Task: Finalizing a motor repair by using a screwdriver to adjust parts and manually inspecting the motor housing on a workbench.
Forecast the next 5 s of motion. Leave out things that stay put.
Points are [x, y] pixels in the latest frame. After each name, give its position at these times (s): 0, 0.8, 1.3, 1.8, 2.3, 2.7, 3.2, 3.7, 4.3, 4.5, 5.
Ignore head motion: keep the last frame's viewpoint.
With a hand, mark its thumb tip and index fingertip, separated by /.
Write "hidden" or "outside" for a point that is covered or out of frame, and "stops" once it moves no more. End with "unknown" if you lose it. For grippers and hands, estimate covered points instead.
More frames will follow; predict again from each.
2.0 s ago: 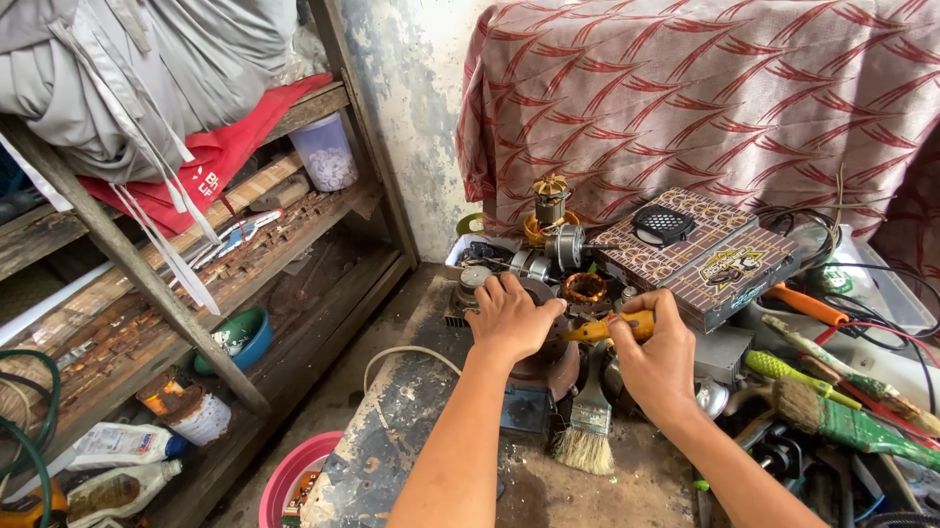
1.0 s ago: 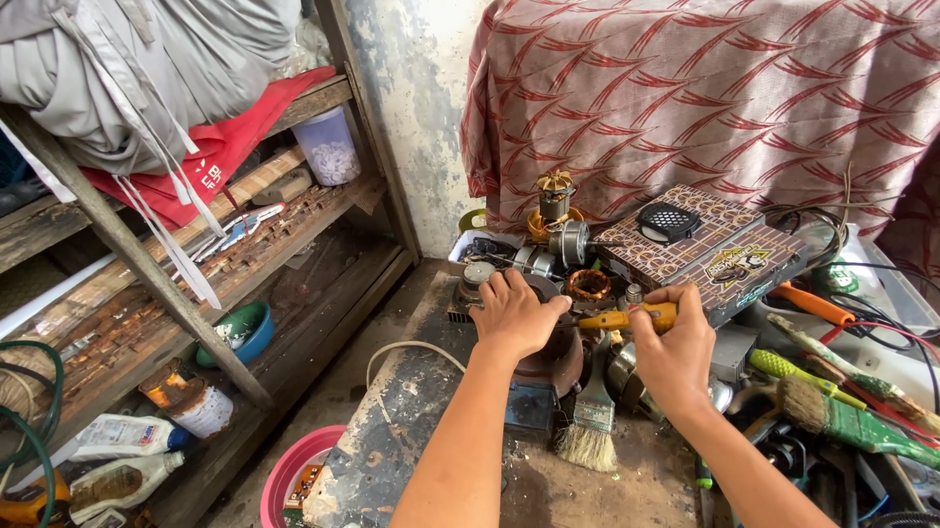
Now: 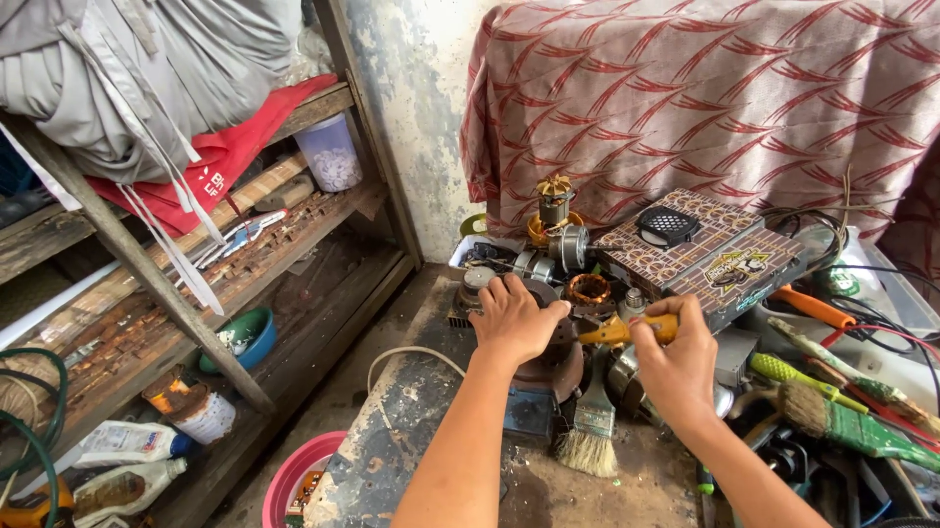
right hand: [639, 324]/[646, 313] [656, 317]/[664, 307] [638, 328]/[646, 316] [644, 322]/[652, 313] [653, 316]/[661, 304] [646, 325]/[655, 315] [658, 318]/[665, 308] [638, 332]/[647, 320] [638, 333]/[646, 323] [649, 322]/[659, 313] [647, 324]/[654, 312]

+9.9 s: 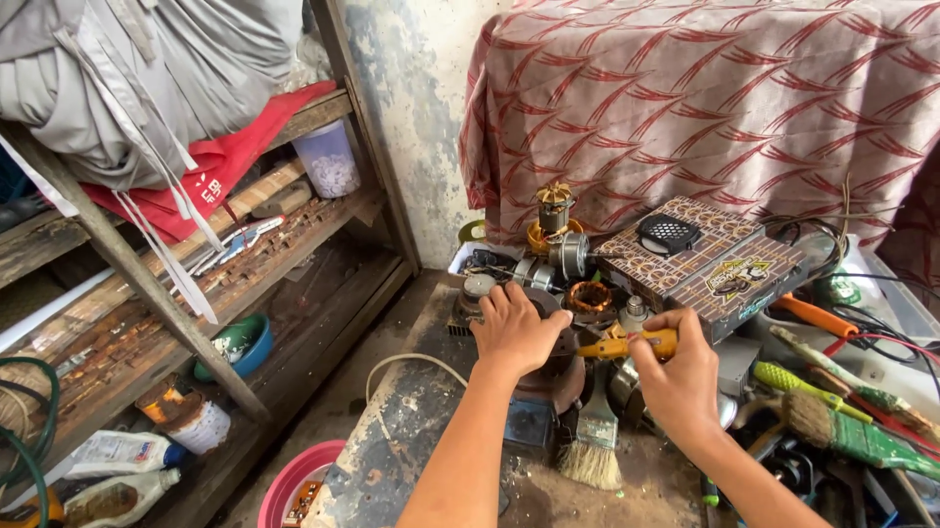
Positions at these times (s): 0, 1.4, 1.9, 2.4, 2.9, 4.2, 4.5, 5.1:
yellow-handled screwdriver: [620, 346] [633, 335] [621, 349] [604, 403] [572, 388] [561, 392] stops
right hand: [638, 340]/[647, 329] [653, 328]/[664, 318] [641, 344]/[653, 335] [604, 418]/[616, 403] [568, 402]/[566, 382] [567, 408]/[569, 409] [573, 417]/[572, 419] [573, 420]/[572, 416]

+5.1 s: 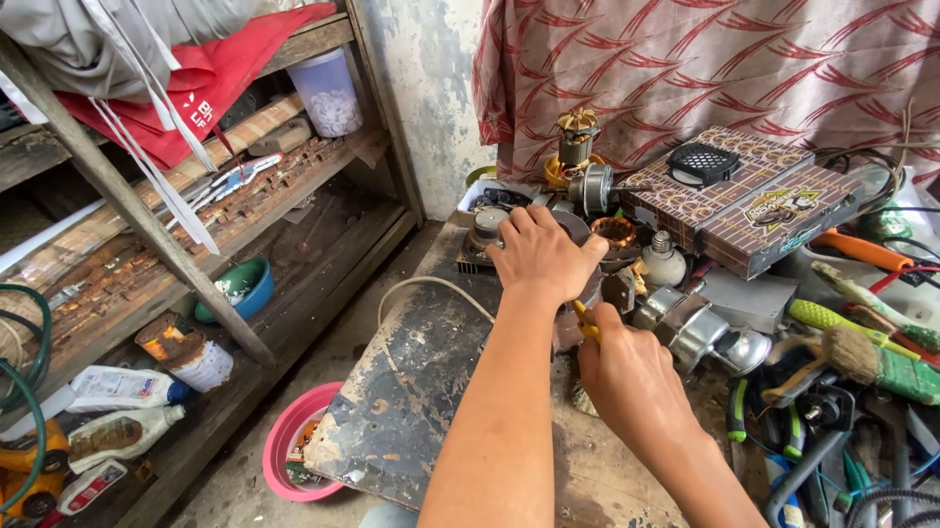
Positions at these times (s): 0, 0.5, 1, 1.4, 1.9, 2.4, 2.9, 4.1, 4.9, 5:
yellow-handled screwdriver: [587, 324] [587, 327] [587, 331] [587, 336] [588, 334] [593, 330] [588, 322] [591, 334] [605, 340] [645, 351]
right hand: [599, 348]/[597, 345] [602, 361]/[603, 357] [599, 362]/[605, 364] [595, 363]/[602, 356] [598, 360]/[603, 358] [600, 355]/[603, 351] [596, 349]/[596, 345] [599, 363]/[603, 356] [611, 369]/[606, 352] [641, 369]/[642, 348]

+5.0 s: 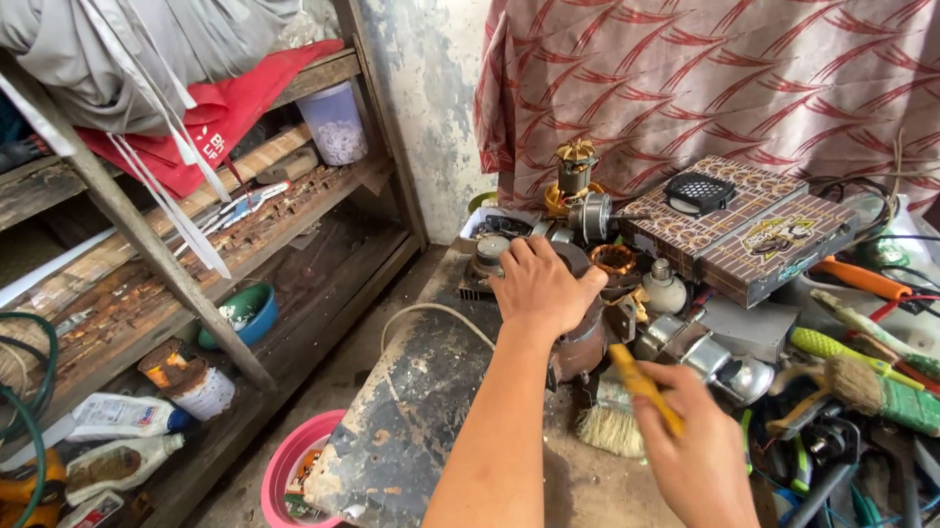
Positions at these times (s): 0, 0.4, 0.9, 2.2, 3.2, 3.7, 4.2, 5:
yellow-handled screwdriver: [639, 384] [674, 379] [657, 399] stops
rusty brown electric motor: [567, 334] [569, 336] [556, 339] [553, 333] [534, 311] [528, 297] [506, 339] [497, 343]
left hand: [601, 270]/[534, 243] [603, 274]/[535, 240] [579, 282]/[515, 252] [548, 266]/[515, 299] [515, 276]/[454, 263] [475, 310]/[466, 321] [448, 369]/[442, 370] [412, 321]/[413, 345]
right hand: [640, 399]/[641, 377] [649, 440]/[661, 391] [579, 295]/[573, 273] [576, 282]/[598, 277] [550, 277]/[563, 279] [527, 277]/[551, 259] [470, 293]/[477, 302] [451, 282]/[470, 303]

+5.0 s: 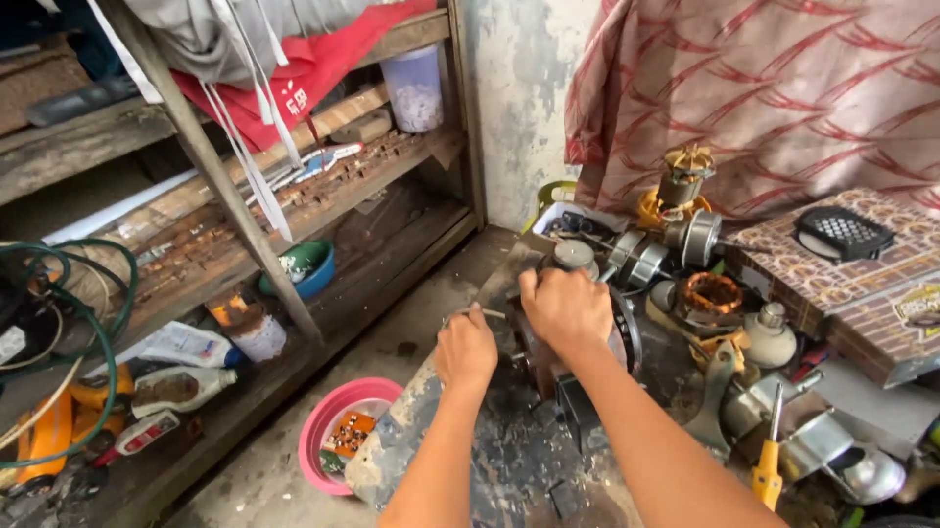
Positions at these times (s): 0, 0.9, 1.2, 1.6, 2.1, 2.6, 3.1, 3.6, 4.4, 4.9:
rusty brown electric motor: [562, 349] [565, 350] [568, 354] [566, 361] [567, 360] [566, 354] [576, 356] [584, 351] [578, 333] [555, 340]
left hand: [474, 306]/[469, 330] [491, 298]/[491, 313] [478, 298]/[470, 314] [502, 319]/[493, 320] [506, 331]/[479, 317] [501, 313]/[480, 319] [500, 295]/[501, 275] [604, 298]/[575, 298] [535, 290]/[531, 278] [536, 276]/[548, 262]
right hand: [527, 274]/[540, 300] [549, 281]/[557, 298] [551, 287]/[556, 302] [540, 288]/[555, 291] [592, 337]/[611, 297] [622, 306]/[613, 283] [640, 309]/[620, 288] [630, 307]/[620, 287] [617, 298]/[609, 274] [618, 331]/[639, 316]

